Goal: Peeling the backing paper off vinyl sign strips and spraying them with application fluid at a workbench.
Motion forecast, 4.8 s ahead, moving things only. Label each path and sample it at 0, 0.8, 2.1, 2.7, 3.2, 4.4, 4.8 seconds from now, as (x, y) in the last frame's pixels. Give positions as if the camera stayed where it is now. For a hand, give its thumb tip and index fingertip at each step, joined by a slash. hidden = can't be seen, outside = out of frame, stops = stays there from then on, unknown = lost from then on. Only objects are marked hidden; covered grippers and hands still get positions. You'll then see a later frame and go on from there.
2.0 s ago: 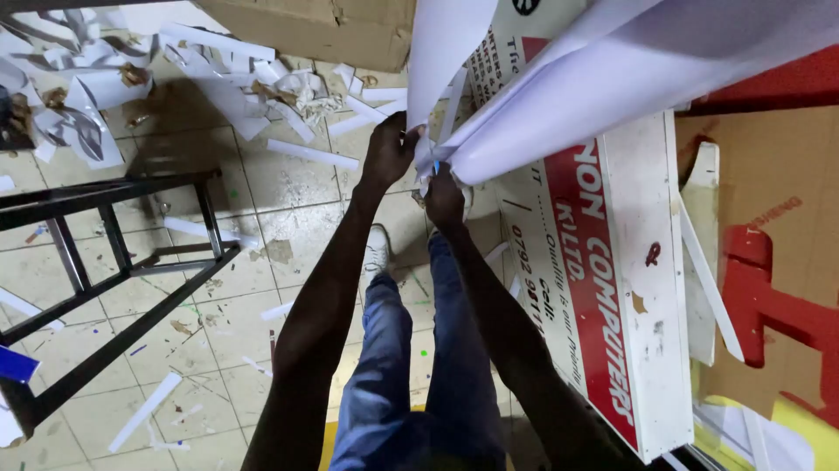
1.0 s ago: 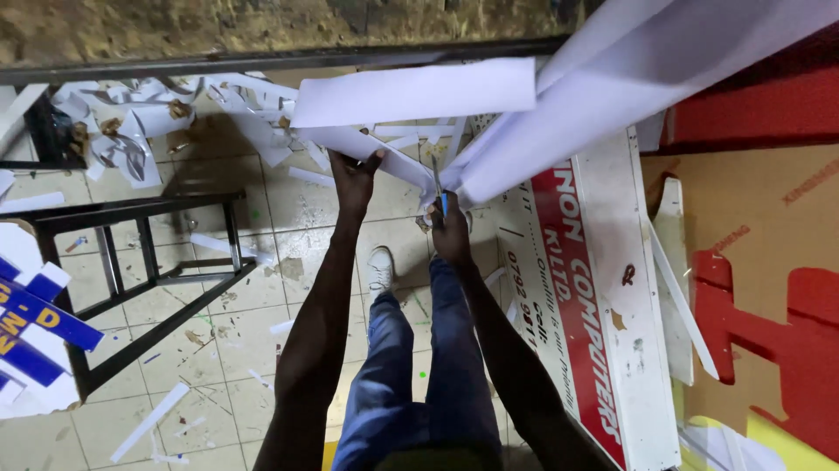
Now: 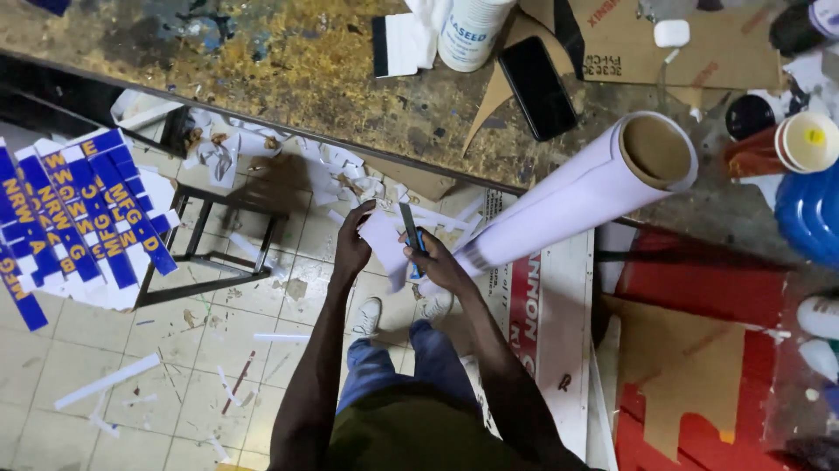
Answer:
blue utility knife: (414, 241) (314, 143) (127, 61) outside (299, 202) (346, 214) (315, 171)
white paper strip: (385, 246) (305, 174) (262, 180) (262, 177) (257, 167) (287, 174) (270, 168)
blue NRW-F vinyl sign strip: hidden hidden outside outside (197, 186) (250, 160) (226, 150)
left hand: (379, 222)/(372, 200) (305, 176)/(307, 181) (181, 117)/(190, 121) (185, 111)/(193, 120) (206, 130)/(143, 157) (207, 125)/(197, 107) (202, 120)/(196, 104)
right hand: (403, 250)/(400, 241) (297, 160)/(310, 146) (113, 69)/(117, 51) (98, 35)/(104, 25) (274, 201)/(281, 205) (324, 205)/(334, 203) (292, 190)/(300, 163)

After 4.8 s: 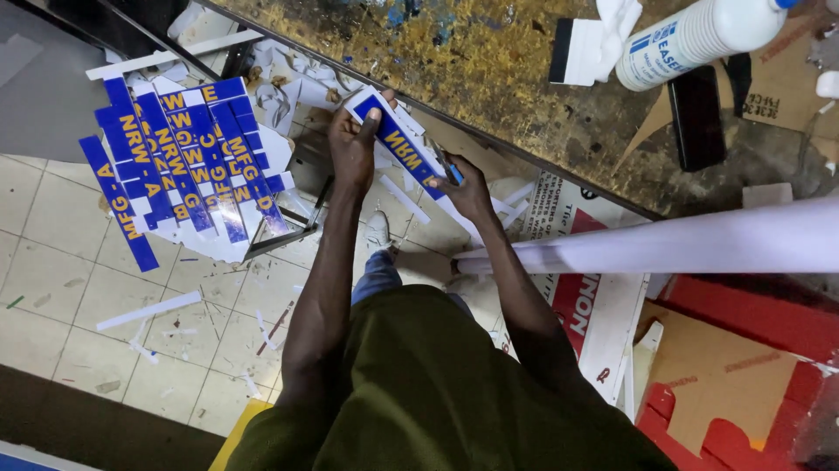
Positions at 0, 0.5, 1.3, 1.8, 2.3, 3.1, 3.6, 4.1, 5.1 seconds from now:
blue utility knife: (450, 167) (455, 176) (451, 188) (475, 245) (451, 242) (444, 265) (465, 213) (489, 176) (605, 202)
white paper strip: (419, 164) (424, 170) (417, 173) (417, 176) (419, 178) (391, 133) (400, 86) (490, 14) (740, 138)
blue NRW-F vinyl sign strip: (400, 147) (403, 155) (391, 181) (385, 178) (382, 176) (371, 148) (387, 100) outside (579, 100)
left hand: (381, 112)/(375, 94) (384, 121)/(363, 92) (453, 211)/(454, 207) (451, 199)/(441, 196) (450, 195)/(438, 193) (448, 180)/(439, 179) (473, 177)/(462, 173) (452, 100)/(449, 54) (548, 209)/(567, 179)
right hand: (424, 183)/(435, 156) (427, 187)/(443, 186) (429, 202)/(440, 199) (464, 239)/(468, 232) (442, 231)/(442, 231) (433, 268)/(432, 265) (447, 195)/(457, 198) (484, 142)/(496, 143) (626, 186)/(638, 186)

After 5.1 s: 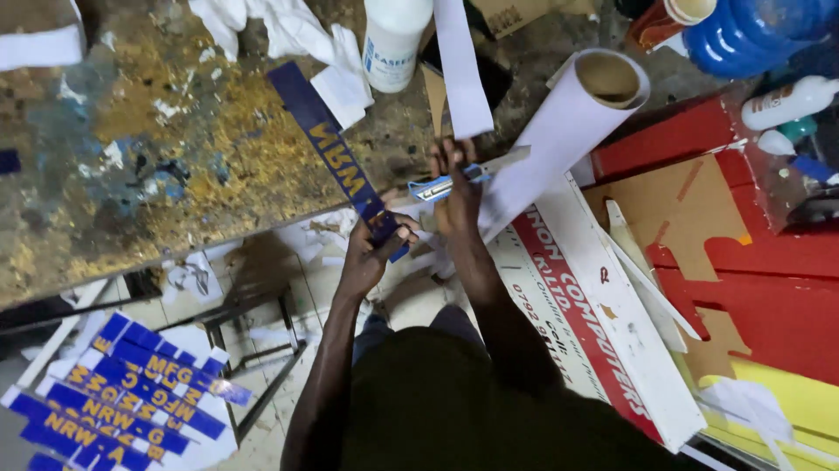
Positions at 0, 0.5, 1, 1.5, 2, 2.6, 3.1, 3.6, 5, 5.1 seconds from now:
blue utility knife: (452, 182) (456, 283) (474, 261) (462, 249) (451, 254) (441, 258) (435, 258) (432, 257) (423, 258) (424, 258)
blue NRW-F vinyl sign strip: (334, 157) (363, 288) (421, 257) (411, 246) (395, 238) (384, 267) (377, 267) (373, 269) (362, 275) (363, 274)
white paper strip: hidden hidden hidden hidden (402, 234) (375, 261) (370, 264) (369, 263) (359, 268) (360, 268)
left hand: (405, 231)/(400, 198) (417, 277)/(415, 257) (444, 276)/(446, 280) (428, 255)/(430, 255) (426, 254)/(417, 250) (392, 261)/(389, 260) (373, 264)/(363, 265) (375, 266)/(369, 266) (363, 271)/(351, 275) (364, 270)/(351, 275)
right hand: (454, 160)/(464, 151) (435, 293)/(430, 282) (457, 270)/(460, 268) (448, 258)/(450, 256) (433, 248)/(435, 244) (425, 264)/(427, 260) (420, 264)/(421, 260) (416, 262)/(418, 258) (422, 264)/(423, 256) (422, 265)/(423, 257)

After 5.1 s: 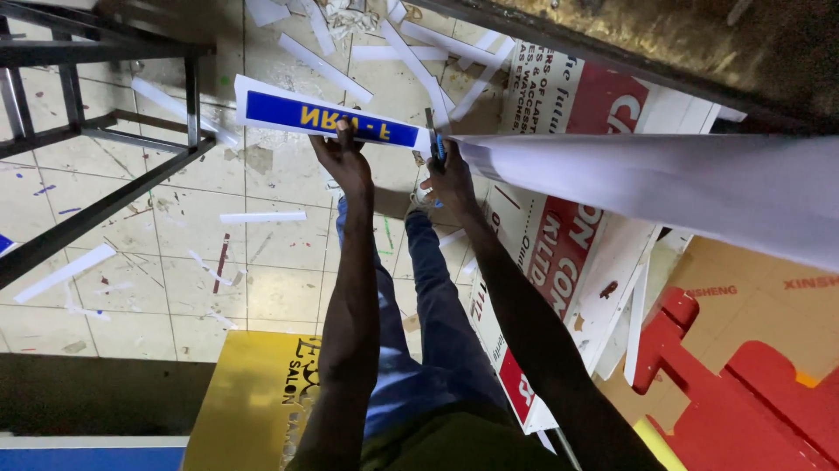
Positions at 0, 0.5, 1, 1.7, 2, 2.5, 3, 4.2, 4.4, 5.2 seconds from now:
blue utility knife: (437, 147) (431, 122) (424, 127) (432, 135) (442, 150) (436, 168) (421, 242) (82, 313) outside (398, 399)
blue NRW-F vinyl sign strip: (333, 120) (336, 125) (340, 128) (333, 141) (328, 147) (324, 156) (330, 164) (11, 325) outside (242, 372)
white paper strip: (333, 107) (333, 110) hidden hidden hidden (343, 122) (336, 122) outside outside (205, 344)
left hand: (336, 116)/(312, 110) (341, 121)/(318, 112) (332, 137)/(291, 142) (418, 159)/(419, 145) (415, 146)/(422, 132) (406, 152)/(418, 138) (412, 130)/(420, 117) outside outside (254, 323)/(294, 272)
right hand: (429, 157)/(436, 142) (419, 136)/(423, 120) (412, 146)/(415, 125) (418, 150)/(421, 130) (430, 157)/(442, 137) (426, 181)/(432, 171) (414, 250)/(416, 246) (64, 364)/(57, 277) outside (347, 449)/(316, 385)

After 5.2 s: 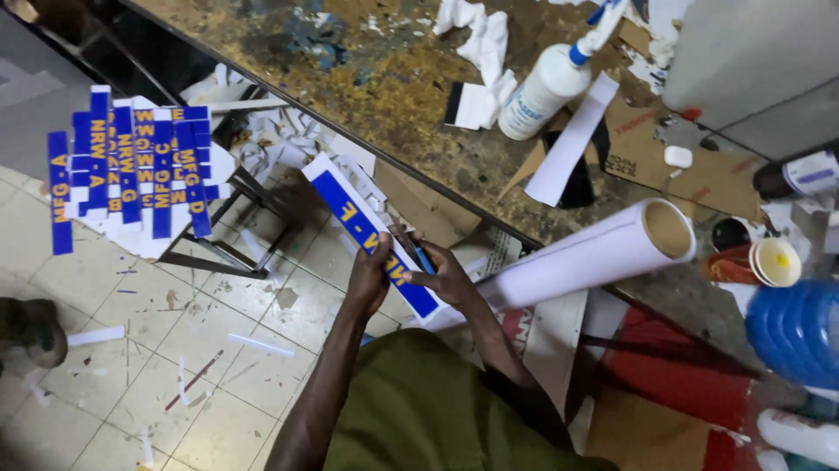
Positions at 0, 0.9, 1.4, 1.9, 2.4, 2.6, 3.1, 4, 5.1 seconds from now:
large roll of white paper: (577, 262) (577, 262) (577, 262) (576, 289) (600, 333) (624, 380) (708, 457) outside outside
blue utility knife: (421, 255) (501, 246) (522, 164) stops
blue NRW-F vinyl sign strip: (374, 243) (412, 225) (467, 168) (540, 250) (572, 288) (559, 314) (618, 357) outside (713, 421)
white paper strip: (375, 225) (420, 214) (481, 154) (554, 248) (585, 288) (570, 315) (630, 362) outside (732, 426)
left hand: (386, 229)/(395, 230) (428, 220)/(440, 223) (489, 183)/(493, 196) (533, 271)/(534, 278) (555, 308)/(557, 311) (544, 329)/(549, 328) (602, 361)/(607, 369) outside (717, 442)/(719, 452)
right hand: (396, 276)/(397, 249) (495, 244)/(499, 231) (524, 189)/(538, 171) (514, 291)/(580, 324) (543, 323)/(594, 354) (549, 362)/(612, 391) (577, 392)/(608, 429) outside outside

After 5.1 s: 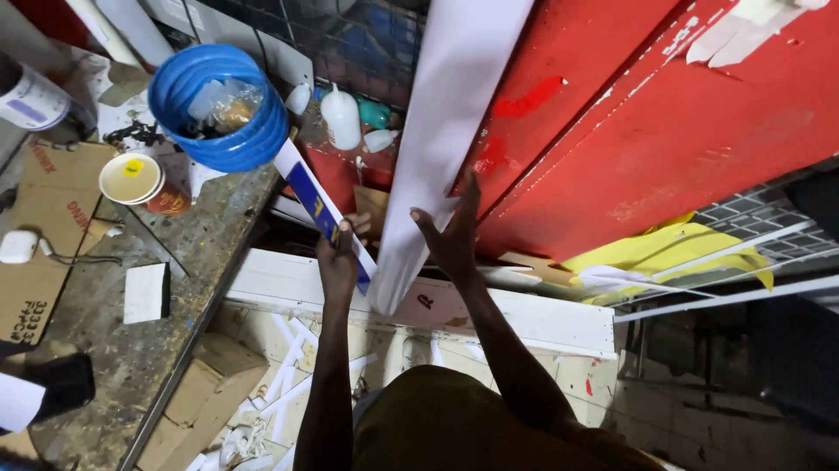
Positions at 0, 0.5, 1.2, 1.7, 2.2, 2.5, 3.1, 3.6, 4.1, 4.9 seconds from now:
blue NRW-F vinyl sign strip: (328, 222) (228, 314) outside outside outside outside outside outside outside outside
white paper strip: (329, 207) (216, 290) outside outside outside outside outside outside outside outside
left hand: (346, 221)/(358, 214) (248, 293)/(263, 277) outside outside outside outside outside outside outside outside
right hand: (413, 212)/(475, 171) (300, 328)/(293, 286) outside outside outside outside outside outside outside outside

